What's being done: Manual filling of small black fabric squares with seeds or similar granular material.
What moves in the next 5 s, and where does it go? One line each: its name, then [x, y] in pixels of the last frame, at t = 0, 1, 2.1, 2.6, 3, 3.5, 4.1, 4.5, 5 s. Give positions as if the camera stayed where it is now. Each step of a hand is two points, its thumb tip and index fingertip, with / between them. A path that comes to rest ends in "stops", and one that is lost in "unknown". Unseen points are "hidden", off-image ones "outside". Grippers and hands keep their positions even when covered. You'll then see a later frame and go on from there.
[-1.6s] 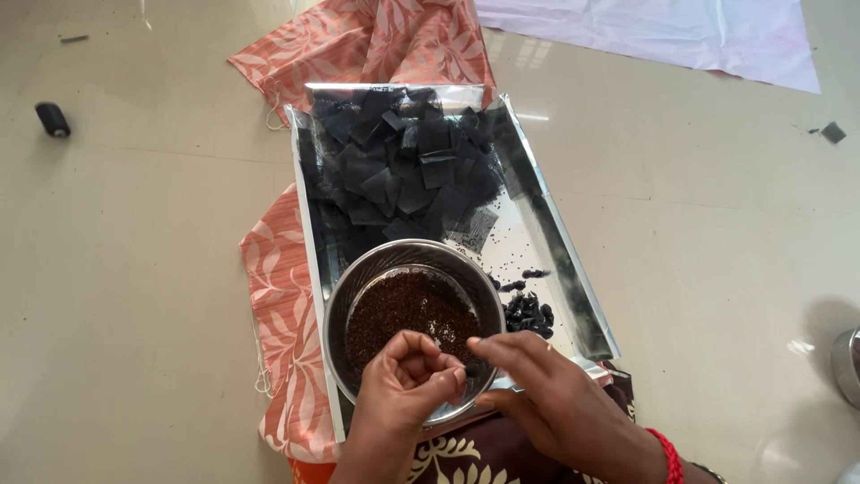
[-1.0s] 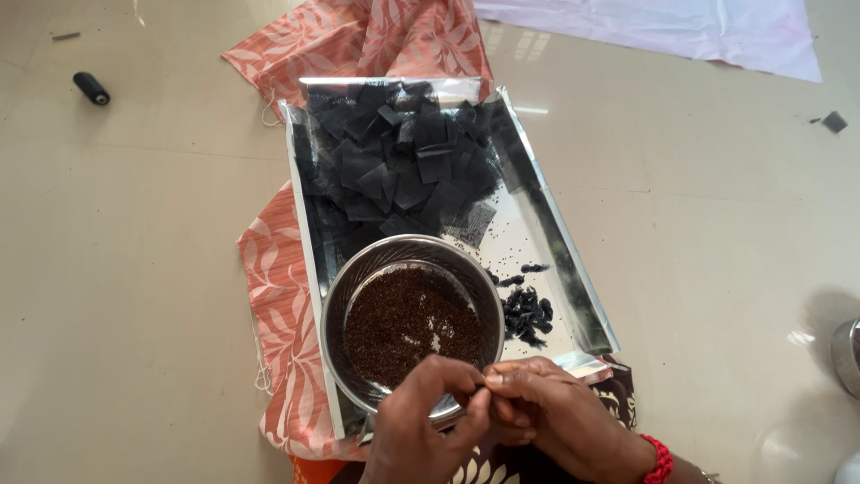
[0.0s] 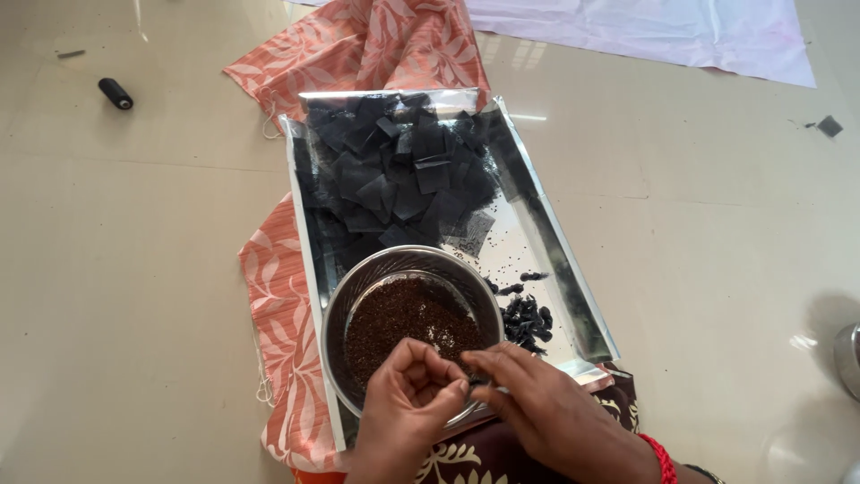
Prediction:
black fabric seed bundle: [476, 378] [547, 337] stops
black fabric square: [476, 231] [476, 231] [430, 311] [425, 335] [437, 344] [439, 353] [434, 346] [436, 347] [441, 344]
left hand: [460, 384]/[444, 369] [451, 352]/[447, 337] [421, 321]/[432, 313] [402, 329]/[414, 324] [413, 335]/[426, 328] [427, 340]/[444, 336] [421, 335]/[433, 330] [416, 334]/[429, 329] [428, 341]/[434, 339]
right hand: [477, 396]/[473, 375] [533, 307]/[527, 289] [453, 313]/[448, 311] [472, 373]/[451, 359] [473, 355]/[462, 349] [457, 345]/[438, 336] [447, 368]/[443, 342] [451, 379]/[446, 345] [464, 356]/[457, 347]

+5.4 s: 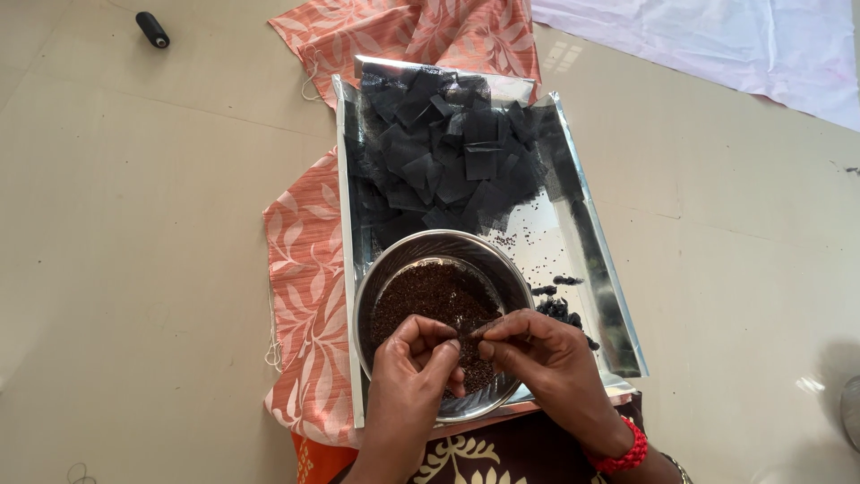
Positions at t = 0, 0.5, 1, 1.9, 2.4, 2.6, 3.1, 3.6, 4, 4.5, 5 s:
black fabric square: [469, 343] [467, 343] [475, 340] [485, 338] [488, 337] [496, 342] [506, 344] [510, 356] stops
left hand: [456, 342]/[456, 342] [453, 339]/[461, 336] [456, 340]/[465, 336] [480, 349]/[476, 340] [493, 348]/[484, 326] [494, 348]/[485, 326] [498, 347]/[495, 333] [496, 352]/[502, 341] [490, 352]/[488, 331] [504, 362]/[497, 349] [498, 355]/[488, 331]
right hand: [492, 353]/[487, 341] [490, 350]/[487, 346] [497, 339]/[493, 328] [499, 350]/[492, 338] [507, 356]/[491, 318] [509, 365]/[489, 326] [519, 348]/[507, 336] [515, 361]/[511, 350] [533, 363]/[515, 332] [532, 384]/[505, 346] [521, 376]/[499, 329]

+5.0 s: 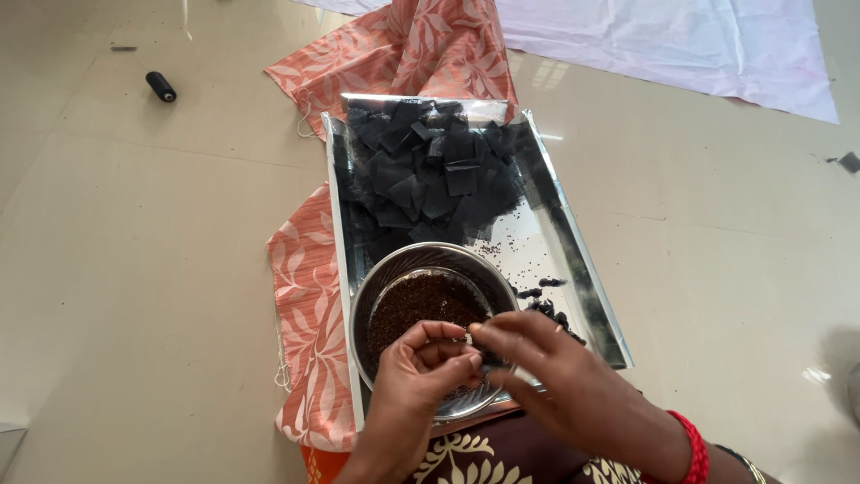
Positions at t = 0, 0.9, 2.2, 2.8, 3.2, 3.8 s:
black fabric square: [486, 356] [487, 356] [497, 363] [488, 380] [488, 375] [501, 376]
left hand: [475, 355]/[466, 334] [477, 357]/[466, 339] [496, 377]/[485, 360] [479, 371]/[471, 354] [483, 380]/[473, 369] [497, 385]/[486, 378]
right hand: [495, 373]/[473, 331] [499, 352]/[498, 325] [502, 364]/[517, 383] [509, 401]/[489, 357] [492, 370]/[494, 397] [507, 375]/[515, 380]

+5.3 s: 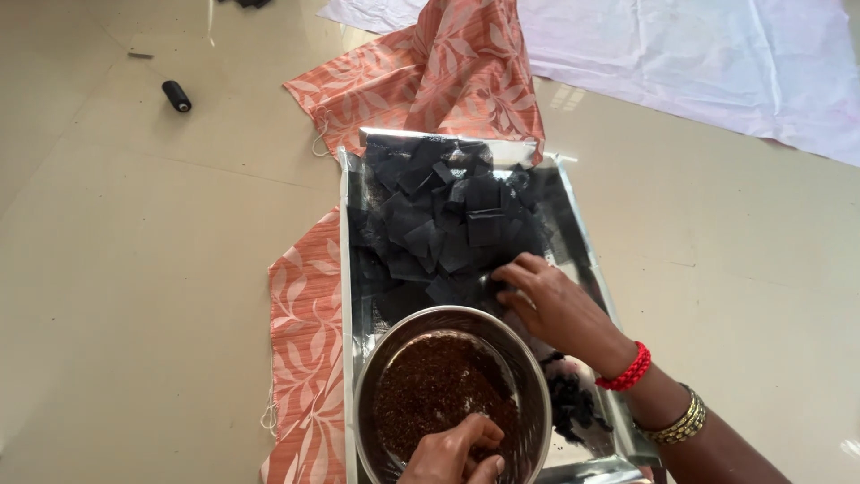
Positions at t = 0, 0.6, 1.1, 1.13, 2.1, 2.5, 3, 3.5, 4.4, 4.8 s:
black fabric square: hidden [463, 268] [456, 347] [451, 351] [429, 381] [434, 395] [459, 410] [455, 411] [455, 407] [454, 402]
left hand: [494, 459]/[493, 437] [497, 451]/[495, 434] [445, 372]/[439, 337] [445, 372]/[443, 343] [409, 372]/[415, 372] [415, 378]/[431, 370] [450, 390]/[467, 383] [444, 388]/[464, 382] [443, 387]/[465, 381] [434, 384]/[456, 378]
right hand: [500, 306]/[493, 280] [474, 272]/[466, 271] [478, 338]/[469, 332] [475, 344]/[467, 337] [457, 458]/[439, 425] [481, 451]/[455, 438] [479, 406]/[465, 394] [478, 402]/[463, 392] [486, 390]/[472, 380] [494, 391]/[475, 375]

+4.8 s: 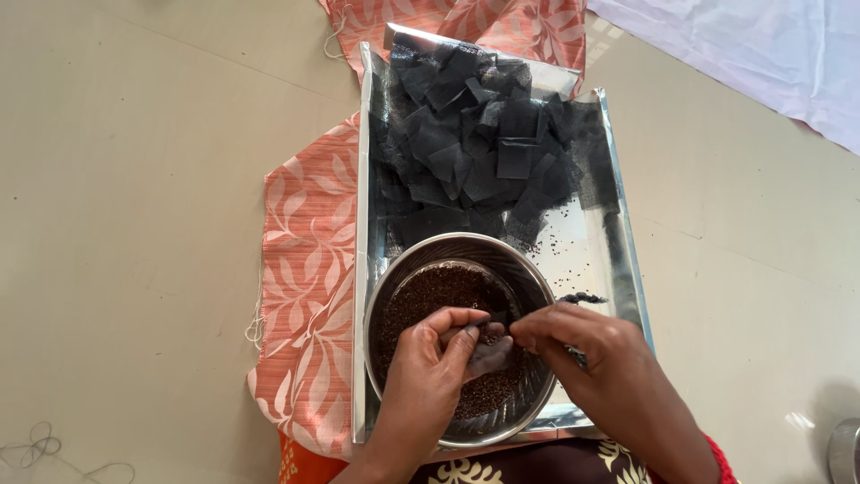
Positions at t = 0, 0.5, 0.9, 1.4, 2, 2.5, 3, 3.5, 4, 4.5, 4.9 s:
black fabric square: [490, 346] [490, 342] [490, 328] [503, 344] [507, 347] [500, 344] [509, 346] [515, 344] [517, 338] [517, 341] [520, 345]
left hand: [473, 326]/[493, 322] [486, 336]/[496, 338] [478, 332]/[479, 321] [485, 337]/[494, 332] [479, 334]/[486, 329] [485, 339]/[493, 332] [494, 351]/[498, 335] [508, 345]/[516, 341] [502, 345]/[498, 321] [510, 343]/[507, 323] [512, 350]/[515, 334]
right hand: [536, 339]/[517, 321] [506, 345]/[493, 322] [519, 326]/[508, 313] [523, 344]/[507, 307] [533, 374]/[516, 330] [519, 360]/[516, 349] [534, 357]/[530, 348] [524, 362]/[522, 349] [533, 354]/[532, 339] [529, 364]/[528, 351] [533, 361]/[532, 348]

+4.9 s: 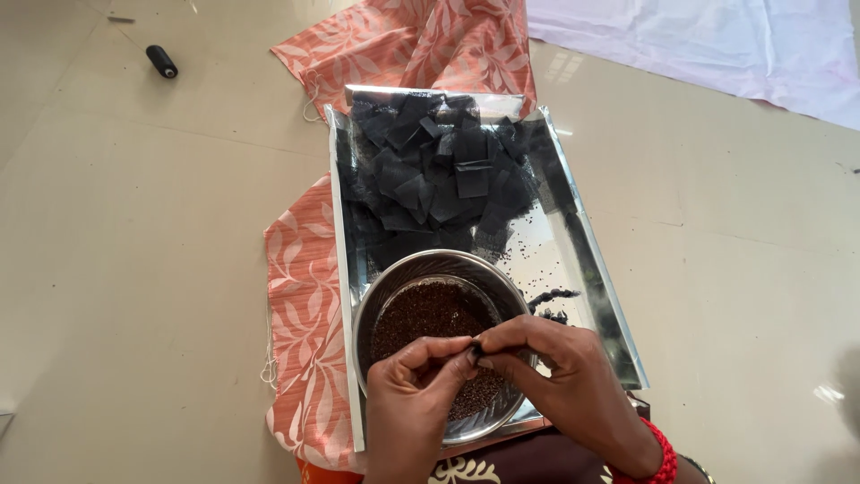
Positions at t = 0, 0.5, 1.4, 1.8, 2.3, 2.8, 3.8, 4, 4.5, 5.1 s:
black fabric square: [477, 351] [481, 353] [492, 354] [491, 350] [488, 355] [491, 367] [495, 376] [510, 389] [482, 381] [499, 386]
left hand: [472, 357]/[474, 342] [471, 358]/[472, 352] [476, 352]/[480, 349] [488, 367]/[491, 352] [479, 359]/[450, 315] [481, 364]/[471, 337] [488, 379]/[475, 358] [492, 393]/[481, 366] [477, 374]/[469, 357] [494, 390]/[479, 377]
right hand: [490, 364]/[486, 351] [498, 363]/[484, 340] [488, 375]/[487, 347] [503, 354]/[493, 350] [493, 384]/[477, 334] [502, 377]/[492, 365] [515, 391]/[512, 372] [516, 403]/[530, 408] [500, 408]/[478, 353] [508, 369]/[523, 407]

